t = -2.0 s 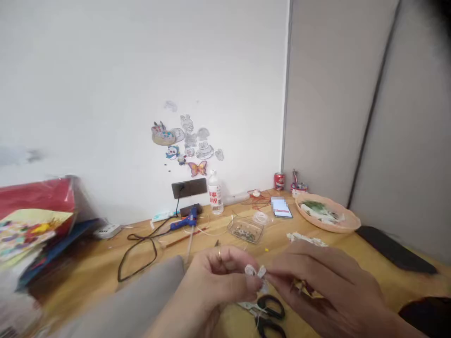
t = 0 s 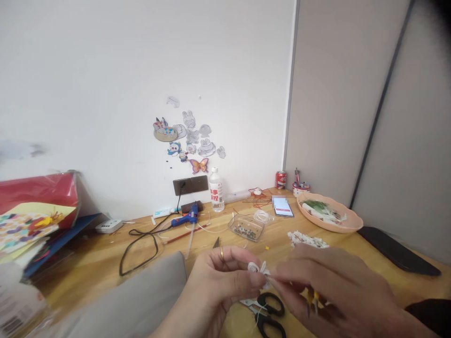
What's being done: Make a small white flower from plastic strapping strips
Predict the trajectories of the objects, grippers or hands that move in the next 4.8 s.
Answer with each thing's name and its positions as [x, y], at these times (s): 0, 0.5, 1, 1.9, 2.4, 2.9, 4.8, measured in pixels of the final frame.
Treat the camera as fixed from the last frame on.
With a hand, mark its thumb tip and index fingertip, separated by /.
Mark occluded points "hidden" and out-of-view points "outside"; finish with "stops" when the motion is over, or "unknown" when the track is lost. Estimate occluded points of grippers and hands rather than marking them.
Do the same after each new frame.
small white strip flower: [259, 270] [263, 267] [263, 273] [254, 257] [257, 256] [263, 259] [263, 273]
yellow tweezers: [314, 299] [321, 273] [315, 284] [300, 262] [305, 254] [305, 252] [307, 270]
left hand: [271, 275]/[258, 265] [267, 276]/[258, 256] [267, 274]/[257, 271] [258, 255]/[252, 253] [261, 260]/[256, 257] [261, 259]/[256, 245] [251, 291]/[276, 293]
right hand: [286, 279]/[279, 289] [284, 268]/[283, 283] [280, 267]/[284, 290] [264, 266]/[270, 280] [265, 256]/[265, 264] [267, 256]/[268, 267] [269, 274]/[271, 280]

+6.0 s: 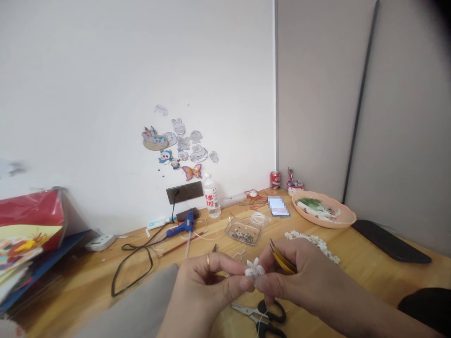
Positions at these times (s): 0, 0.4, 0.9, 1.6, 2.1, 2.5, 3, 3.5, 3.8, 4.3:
small white strip flower: [254, 269] [252, 267] [254, 265] [250, 266] [254, 280] [251, 271] [253, 283] [254, 283] [252, 271] [252, 280]
yellow tweezers: [287, 264] [285, 267] [290, 266] [285, 255] [285, 255] [285, 250] [281, 263] [280, 264] [288, 256] [283, 264]
left hand: [260, 281]/[250, 278] [251, 266]/[243, 271] [240, 255]/[252, 261] [249, 261]/[246, 261] [256, 277]/[257, 269] [256, 271]/[250, 260] [264, 289]/[252, 281] [265, 281]/[253, 283] [252, 266]/[256, 267] [259, 276]/[254, 279]
right hand: [255, 289]/[260, 284] [251, 277]/[260, 286] [252, 278]/[260, 277] [257, 271]/[259, 271] [257, 272]/[263, 280] [257, 260]/[261, 268] [256, 280]/[259, 283] [262, 284]/[261, 283] [257, 268]/[264, 268] [265, 283]/[266, 282]

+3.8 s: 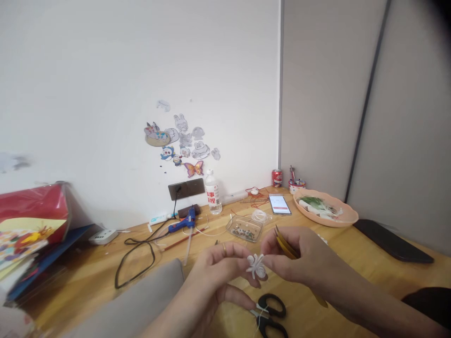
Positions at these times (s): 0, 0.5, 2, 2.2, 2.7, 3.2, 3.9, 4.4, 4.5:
small white strip flower: [256, 266] [255, 274] [261, 289] [257, 282] [261, 290] [261, 289] [265, 296] [270, 304] [270, 304]
yellow tweezers: [292, 252] [287, 260] [304, 273] [300, 270] [304, 273] [297, 266] [292, 272] [297, 275] [296, 276]
left hand: [256, 261]/[259, 263] [263, 271]/[257, 274] [270, 281]/[267, 288] [267, 274]/[266, 281] [270, 282]/[268, 286] [264, 277]/[269, 288] [268, 286]/[273, 296] [271, 296]/[279, 305] [272, 294]/[277, 303]
right hand: [261, 263]/[268, 263] [268, 278]/[269, 277] [272, 276]/[282, 294] [270, 268]/[277, 286] [274, 274]/[280, 294] [275, 268]/[277, 278] [271, 270]/[279, 282] [274, 278]/[278, 287] [275, 277]/[282, 290]

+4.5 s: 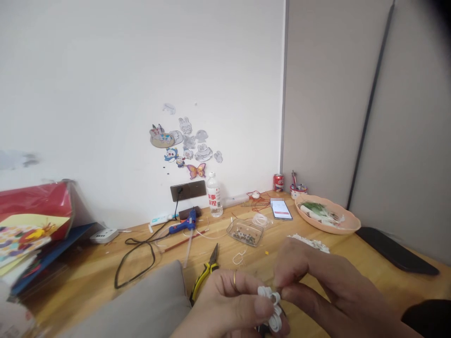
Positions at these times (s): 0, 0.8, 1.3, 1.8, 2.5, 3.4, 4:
small white strip flower: [271, 308] [266, 277] [270, 279] [265, 272] [257, 264] stops
yellow tweezers: [297, 281] [317, 283] [325, 292] [320, 285] [302, 270] [299, 270] [304, 295]
left hand: [274, 298]/[279, 307] [265, 276]/[257, 273] [269, 286]/[262, 257] [260, 275]/[254, 263] [239, 240]/[251, 248] [253, 255]/[249, 258] [256, 263]/[250, 256]
right hand: [277, 281]/[283, 295] [284, 274]/[278, 278] [291, 280]/[286, 287] [292, 278]/[283, 271] [262, 268]/[268, 280] [259, 256]/[261, 264] [260, 258]/[266, 271]

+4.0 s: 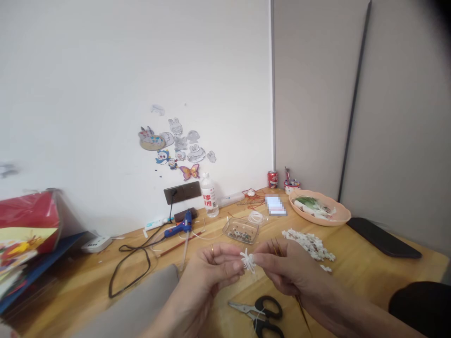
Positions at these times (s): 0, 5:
yellow tweezers: [295, 289] [269, 261]
left hand: [248, 262]/[242, 255] [183, 242]/[182, 236]
right hand: [252, 257]/[258, 268] [258, 254]/[255, 245]

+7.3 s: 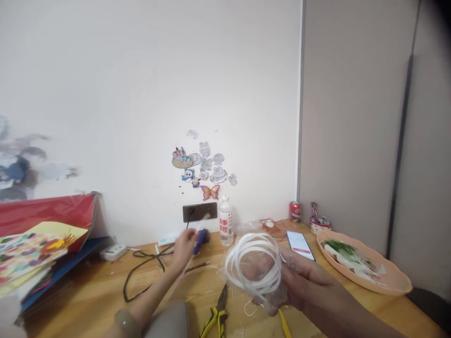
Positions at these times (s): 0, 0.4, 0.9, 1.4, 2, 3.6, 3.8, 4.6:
coil of white strapping strips: [254, 266] [246, 264] [243, 263] [242, 262] [232, 251] [273, 258] [286, 249] [258, 287]
clear plastic bag: [260, 277] [255, 271] [257, 270] [258, 267] [251, 259] [228, 226] [200, 210] hidden
right hand: [276, 265]/[258, 261] [270, 266]/[272, 297] [286, 251]/[282, 266] [294, 237]/[296, 264] [277, 251]/[277, 270] [276, 254]/[274, 257] [285, 248]/[283, 253] [269, 272]/[259, 273]

